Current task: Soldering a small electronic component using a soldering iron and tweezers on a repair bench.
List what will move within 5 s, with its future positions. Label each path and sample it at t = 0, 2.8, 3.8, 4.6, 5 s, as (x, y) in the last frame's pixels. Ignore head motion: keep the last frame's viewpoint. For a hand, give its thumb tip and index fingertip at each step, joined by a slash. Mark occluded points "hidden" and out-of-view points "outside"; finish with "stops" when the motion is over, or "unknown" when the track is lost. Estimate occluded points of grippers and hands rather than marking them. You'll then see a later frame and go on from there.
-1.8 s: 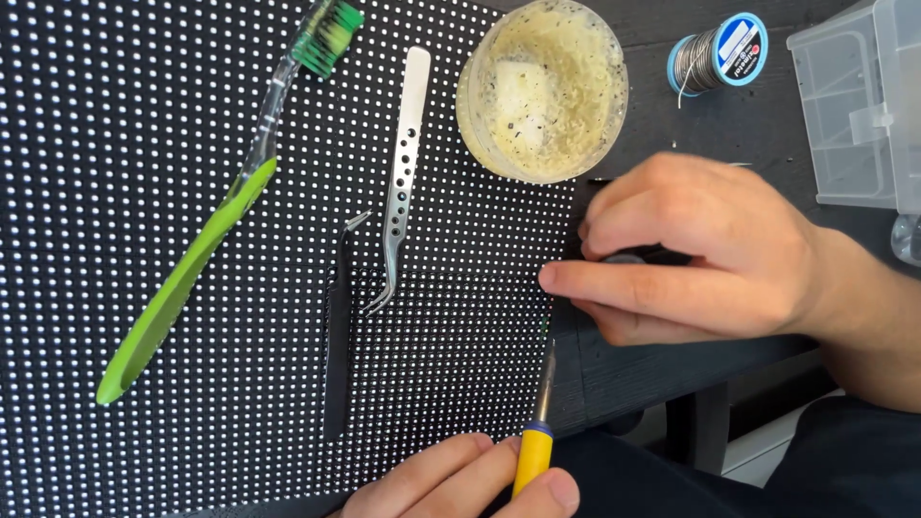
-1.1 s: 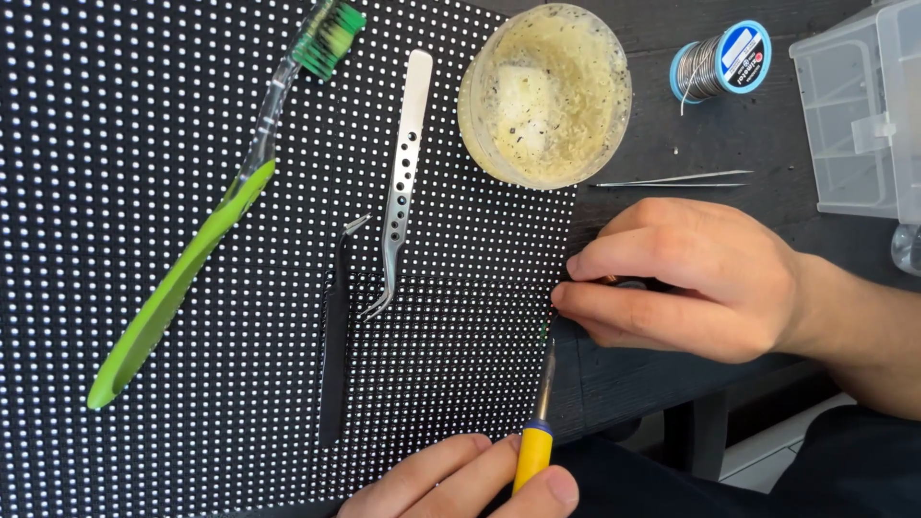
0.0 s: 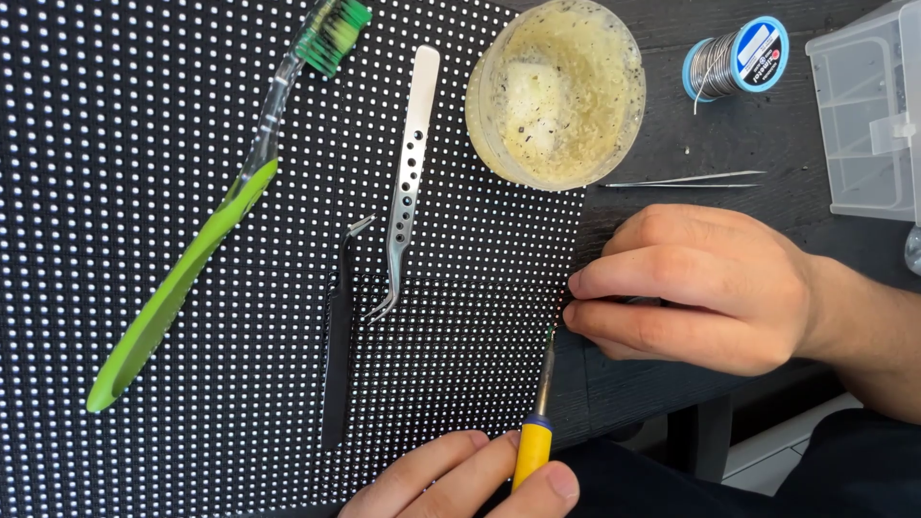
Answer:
soldering iron with yellow and blue handle: (532, 449) (520, 459) (506, 450) (503, 456) (503, 460)
small spool of copper wire: (630, 292) (630, 292) (630, 292) (639, 288) (610, 282)
left hand: (549, 477)/(563, 466) (531, 506)/(542, 478) (525, 472)/(534, 470) (523, 497)/(536, 479) (515, 494)/(537, 479)
right hand: (596, 329)/(571, 307) (676, 377)/(629, 349) (558, 333)/(531, 319) (557, 313)/(567, 296) (555, 306)/(564, 299)

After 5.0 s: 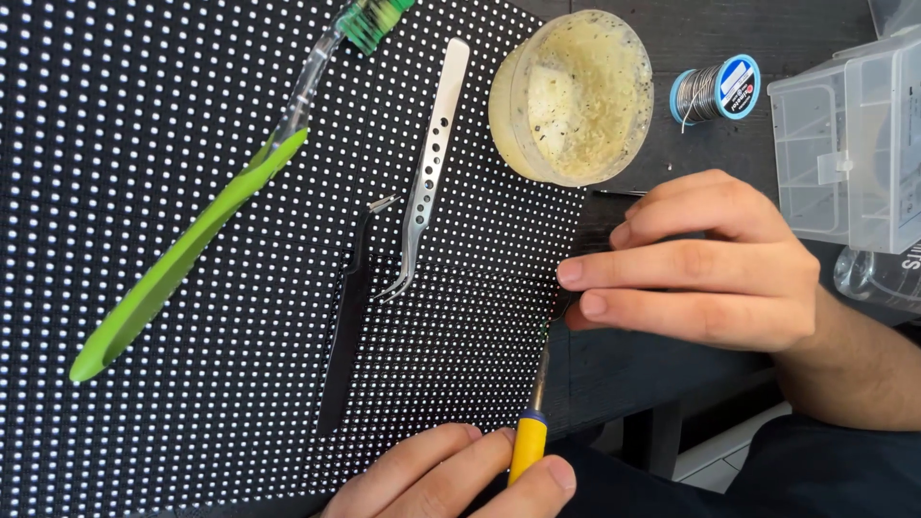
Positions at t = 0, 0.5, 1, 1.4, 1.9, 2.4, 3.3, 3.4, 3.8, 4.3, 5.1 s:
soldering iron with yellow and blue handle: (528, 443) (533, 444) (536, 448) (534, 450) (532, 450) (532, 447) (531, 447) (531, 447) (533, 452) (553, 482) outside
blue spool of solder wire: (715, 91) (715, 91) (715, 91) (715, 91) (715, 91) (715, 91) (715, 91) (715, 91) (715, 91) (715, 91) (765, 123)
small spool of copper wire: (611, 287) (581, 279) (573, 280) (570, 280) stops
left hand: (541, 475)/(561, 460) (542, 477)/(567, 460) (544, 486)/(569, 465) (537, 493)/(566, 468) (536, 488)/(561, 471) (527, 500)/(562, 465) (526, 481)/(559, 466) (529, 476)/(561, 468) (534, 483)/(563, 470) outside outside
right hand: (577, 303)/(590, 295) (584, 303)/(580, 295) (593, 299)/(587, 299) (545, 293)/(585, 303) (551, 298)/(571, 315) (555, 309)/(566, 321) (557, 317)/(560, 323) (554, 317)/(561, 326) (560, 323)/(577, 325) (683, 343)/(721, 287) (859, 194)/outside

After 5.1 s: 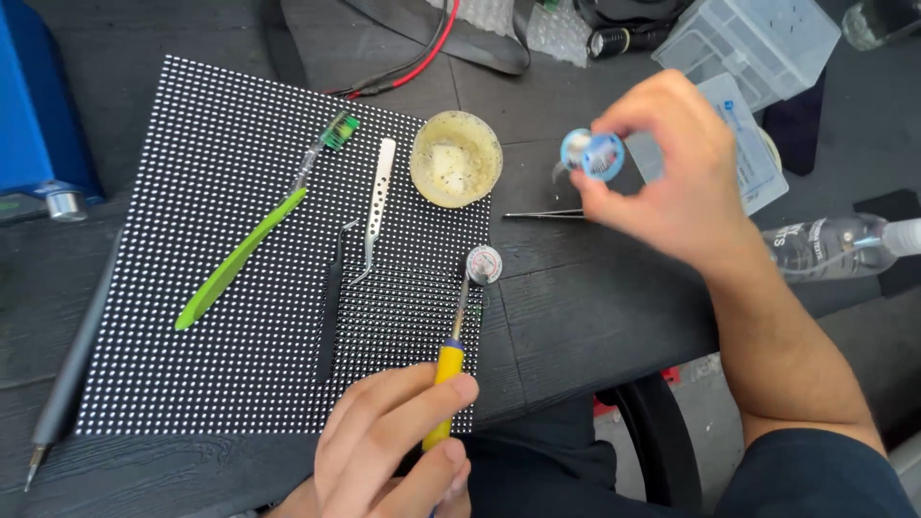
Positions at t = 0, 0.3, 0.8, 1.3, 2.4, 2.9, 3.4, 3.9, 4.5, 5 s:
soldering iron with yellow and blue handle: (448, 371) (415, 346) (416, 321) (424, 320) (452, 375) (458, 364) (456, 358) stops
blue spool of solder wire: (591, 154) (546, 293) (526, 374) (523, 383) (541, 319) (533, 316) stops
left hand: (453, 451)/(453, 454) (477, 423)/(452, 395) (459, 385)/(448, 365) (456, 366)/(447, 359) (457, 394)/(467, 376) (453, 386)/(470, 367) (459, 382)/(469, 361) (462, 374)/(468, 355) stops
right hand: (585, 163)/(602, 134) (510, 331)/(547, 289) (503, 412)/(502, 367) (501, 400)/(498, 359) (500, 307)/(499, 287) (504, 302)/(496, 289) (500, 299)/(496, 287) stops

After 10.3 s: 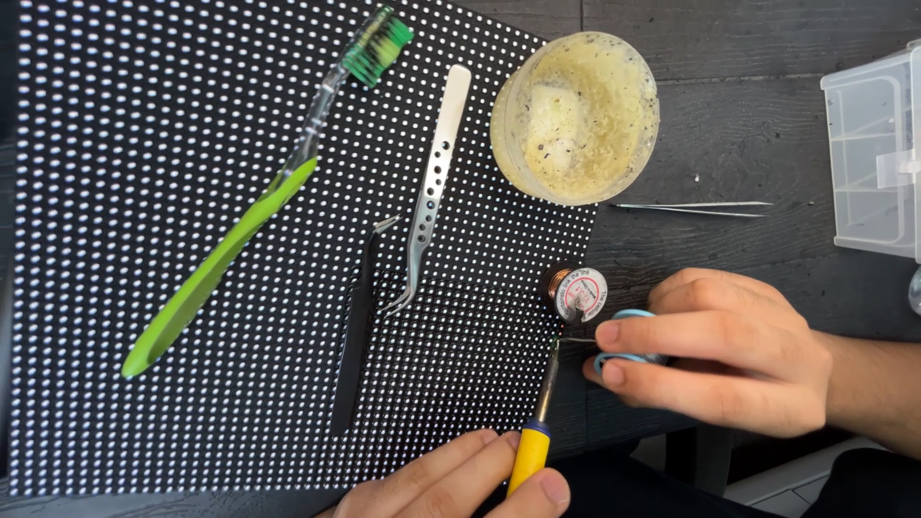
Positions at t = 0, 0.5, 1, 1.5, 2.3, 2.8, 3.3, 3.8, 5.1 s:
soldering iron with yellow and blue handle: (531, 453) hidden hidden hidden hidden hidden hidden hidden (488, 498)
blue spool of solder wire: (630, 347) (628, 454) outside outside outside outside (644, 483) (649, 489) (608, 382)
right hand: (611, 373)/(616, 366) (569, 455)/(602, 440) (612, 512)/(658, 514) outside outside outside (598, 485)/(629, 472) (597, 487)/(630, 477) (572, 387)/(595, 377)

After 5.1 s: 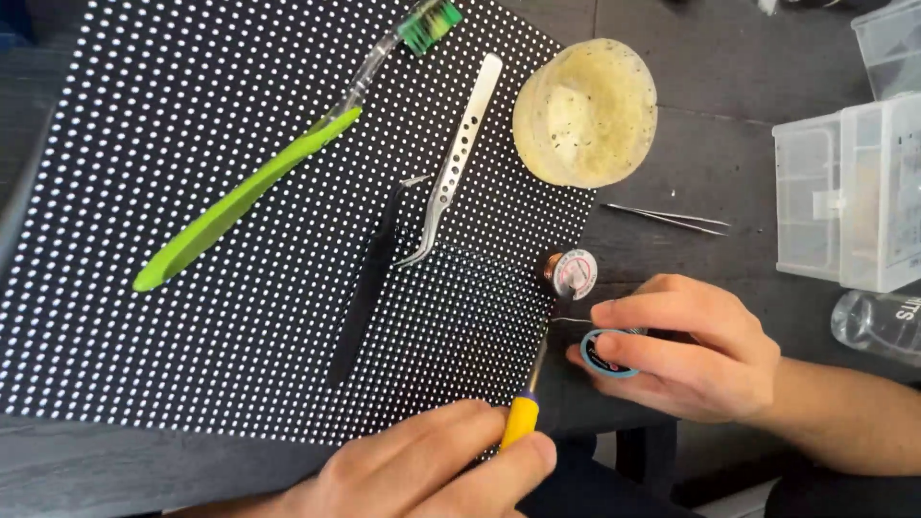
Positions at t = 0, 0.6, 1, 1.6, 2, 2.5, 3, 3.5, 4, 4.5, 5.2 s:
soldering iron with yellow and blue handle: (520, 422) (520, 405) (523, 406) (524, 401) stops
left hand: (511, 479)/(540, 445) (511, 437)/(545, 423) (514, 434)/(547, 423) (516, 428)/(545, 417) (513, 431)/(546, 416) (514, 425)/(544, 411) (512, 432)/(548, 412) (508, 428)/(548, 414) (514, 430)/(550, 412) (517, 426)/(549, 411) (521, 434)/(548, 412)
right hand: (577, 355)/(603, 339) (580, 344)/(595, 334) (579, 333)/(603, 330) (577, 339)/(596, 336) stops

